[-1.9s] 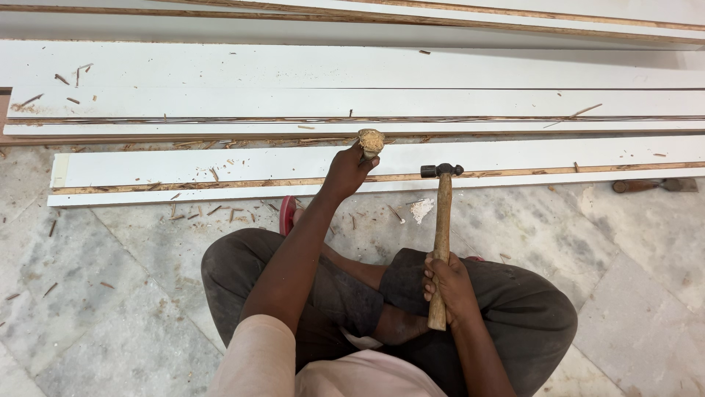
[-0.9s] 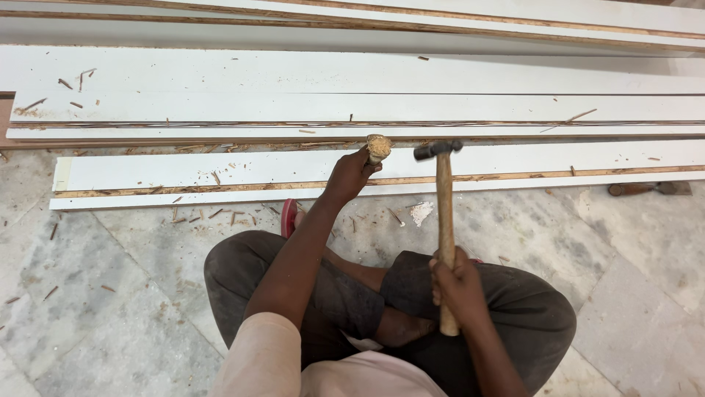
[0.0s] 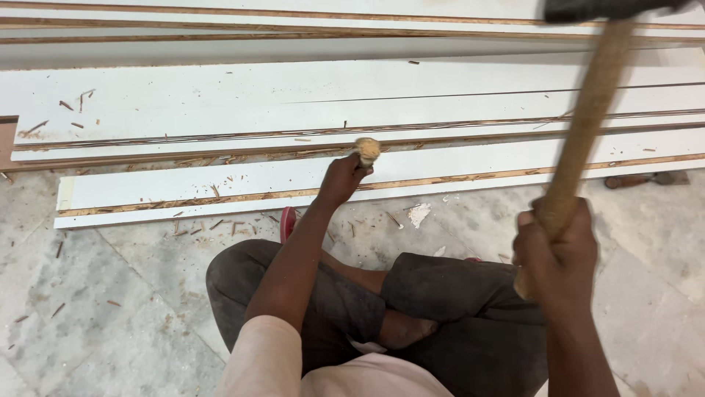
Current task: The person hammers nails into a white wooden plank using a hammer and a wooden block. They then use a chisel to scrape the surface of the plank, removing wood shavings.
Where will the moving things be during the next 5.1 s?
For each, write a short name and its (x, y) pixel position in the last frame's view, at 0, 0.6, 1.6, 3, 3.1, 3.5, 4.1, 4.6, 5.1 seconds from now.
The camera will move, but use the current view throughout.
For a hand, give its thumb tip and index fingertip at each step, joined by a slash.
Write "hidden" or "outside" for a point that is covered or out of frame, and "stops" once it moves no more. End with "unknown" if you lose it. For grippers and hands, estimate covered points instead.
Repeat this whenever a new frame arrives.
ball-peen hammer with wooden handle: (584, 127) (496, 175) (494, 182) (507, 212) (484, 215) (519, 212) (505, 208) (516, 205) (509, 213)
chisel with worn wooden handle: (363, 161) (363, 158) (374, 161) (408, 184) (409, 181) (410, 179) (408, 175) (404, 175) (400, 176)
left hand: (372, 168)/(364, 165) (372, 165)/(365, 163) (383, 166)/(375, 157) (423, 185)/(424, 185) (422, 184)/(423, 182) (429, 181)/(429, 180) (421, 175)/(421, 174) (414, 174)/(415, 172) (409, 175)/(409, 175)
right hand: (523, 218)/(537, 210) (470, 244)/(476, 240) (471, 248)/(475, 241) (483, 240)/(484, 241) (475, 242)/(474, 244) (498, 236)/(499, 240) (487, 246)/(488, 248) (483, 246)/(486, 244) (471, 244)/(473, 245)

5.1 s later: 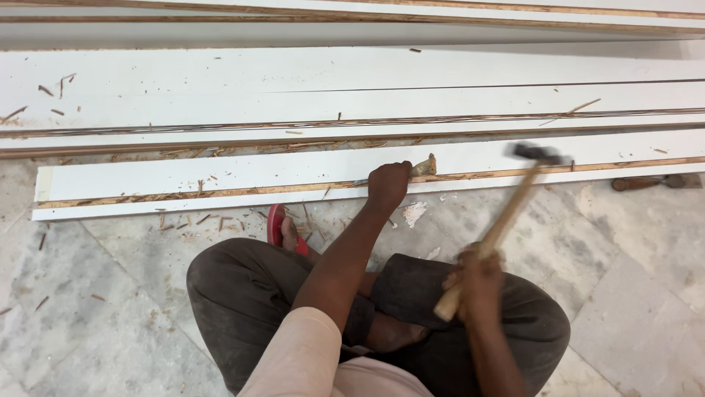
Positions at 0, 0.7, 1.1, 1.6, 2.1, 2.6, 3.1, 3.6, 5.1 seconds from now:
ball-peen hammer with wooden handle: (504, 218) (499, 215) (532, 219) (448, 228) (455, 221) (431, 233) (494, 220) (496, 220) (478, 211)
chisel with worn wooden handle: (394, 174) (380, 174) (389, 176) (384, 176) (373, 177) (371, 183) (387, 184) (396, 172) (399, 171)
left hand: (404, 174)/(404, 173) (393, 175)/(393, 174) (401, 177)/(401, 176) (396, 178)/(397, 177) (385, 179)/(384, 177) (378, 184)/(380, 184) (398, 186)/(401, 185) (412, 175)/(407, 171) (413, 176)/(411, 169)
right hand: (463, 249)/(466, 250) (470, 253)/(471, 251) (497, 257)/(497, 255) (432, 264)/(436, 265) (437, 263)/(439, 262) (417, 264)/(421, 265) (464, 254)/(464, 252) (467, 255)/(467, 255) (445, 256)/(447, 254)

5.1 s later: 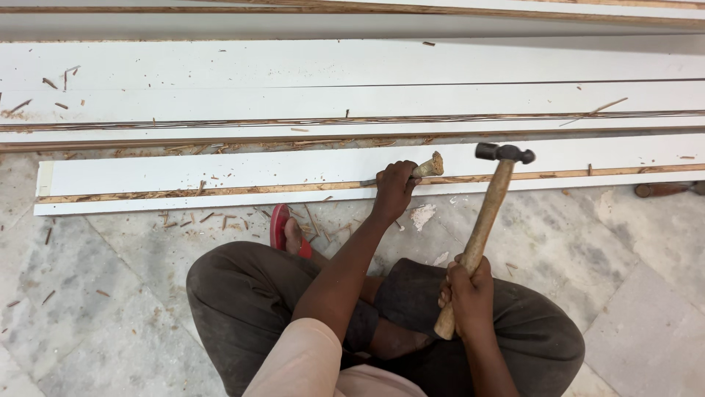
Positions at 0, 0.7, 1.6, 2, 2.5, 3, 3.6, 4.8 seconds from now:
ball-peen hammer with wooden handle: (485, 221) (496, 223) (463, 232) (490, 223) (524, 219) (506, 216) (454, 229) (515, 224)
chisel with worn wooden handle: (403, 174) (399, 175) (393, 176) (393, 177) (392, 180) (392, 179) (385, 179) (400, 180)
left hand: (418, 180)/(416, 172) (412, 180)/(410, 171) (409, 180)/(407, 172) (407, 180)/(406, 172) (405, 184)/(404, 175) (407, 182)/(405, 175) (399, 182)/(397, 175) (416, 184)/(413, 177)
right hand: (448, 266)/(451, 263) (454, 267)/(457, 264) (445, 268)/(447, 269) (452, 265)/(455, 263) (483, 260)/(486, 254) (464, 266)/(466, 261) (439, 266)/(440, 265) (481, 270)/(483, 264)

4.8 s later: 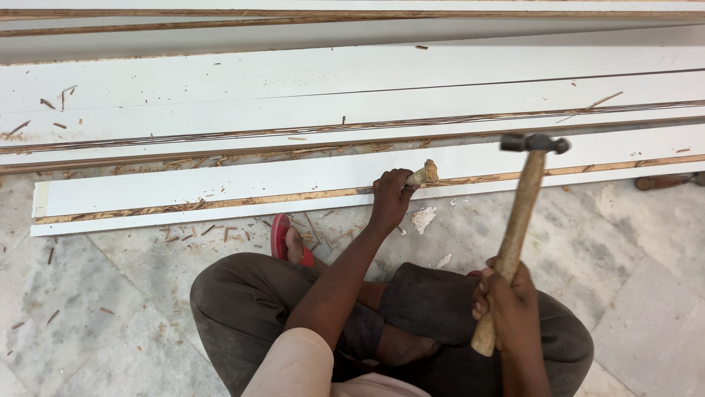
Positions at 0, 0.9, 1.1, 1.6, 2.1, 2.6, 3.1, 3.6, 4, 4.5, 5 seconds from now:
ball-peen hammer with wooden handle: (518, 223) (506, 229) (467, 243) (497, 231) (471, 245) (448, 247) (445, 245) (542, 210) (465, 231) (481, 229) (477, 242)
chisel with worn wooden handle: (400, 182) (398, 185) (397, 185) (394, 186) (396, 186) (384, 181) (378, 183) (385, 181) (385, 181) (383, 184) (371, 186)
left hand: (416, 185)/(413, 178) (413, 189)/(413, 182) (410, 189)/(411, 181) (409, 189)/(408, 181) (408, 189)/(406, 182) (401, 184)/(400, 177) (396, 183)/(393, 178) (403, 183)/(399, 177) (401, 183)/(398, 178) (399, 187)/(396, 181) (384, 188)/(381, 179)
right hand: (485, 270)/(488, 264) (467, 274)/(470, 270) (453, 282)/(454, 279) (464, 272)/(468, 270) (451, 275)/(457, 272) (440, 282)/(442, 280) (434, 278)/(435, 279) (504, 260)/(507, 254) (451, 274)/(454, 274) (459, 270)/(461, 269) (468, 280)/(464, 276)

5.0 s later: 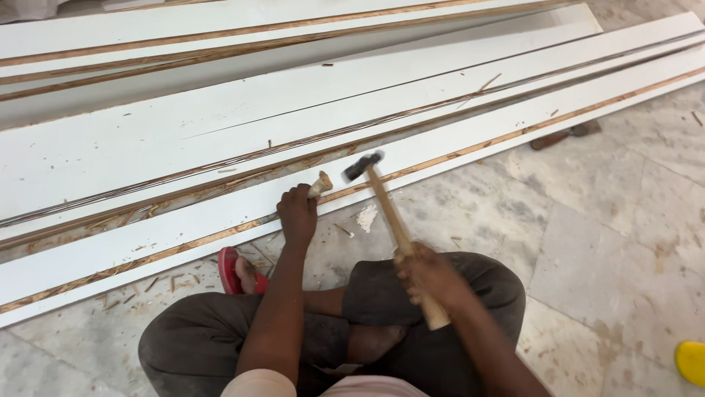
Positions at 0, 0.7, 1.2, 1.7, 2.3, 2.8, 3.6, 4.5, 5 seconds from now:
ball-peen hammer with wooden handle: (395, 226) (465, 222) (415, 223) stops
chisel with worn wooden handle: (301, 201) (320, 209) (315, 207) (308, 211) (304, 209) (307, 205) (319, 197) (353, 187) (367, 187)
narrow white grooved plank: (352, 182) (352, 182) (352, 182) (352, 182) (307, 191) (317, 187) stops
left hand: (313, 199)/(309, 192) (336, 214)/(344, 206) (330, 219)/(335, 208) (150, 289)/(148, 232) (163, 259)/(164, 241) (307, 247)/(297, 222) (300, 257)/(292, 230) (295, 256)/(288, 248) (294, 255)/(285, 251)
right hand: (401, 262)/(398, 260) (476, 252)/(490, 246) (336, 226)/(341, 222) (323, 215)/(316, 204) (325, 211)/(303, 207) (323, 208)/(297, 205) (337, 197)/(313, 196) (371, 190)/(346, 188) (383, 188)/(357, 186)

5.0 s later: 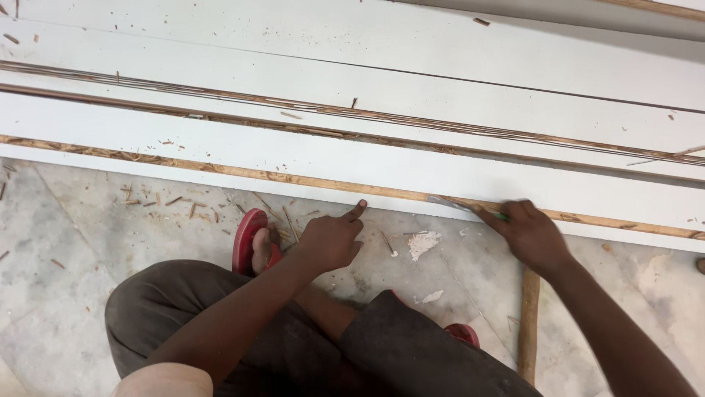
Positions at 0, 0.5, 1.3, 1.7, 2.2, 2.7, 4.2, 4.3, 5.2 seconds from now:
chisel with worn wooden handle: (485, 212) (453, 202) (431, 199) (449, 206) (461, 205) (428, 202) (404, 191) (352, 181) (369, 191)
right hand: (504, 226)/(472, 205) (474, 214)/(440, 197) (455, 215)/(423, 196) (469, 224)/(442, 204) (475, 215)/(445, 196) (449, 216)/(420, 199) (416, 209)/(389, 189) (364, 196)/(336, 177) (386, 204)/(357, 185)

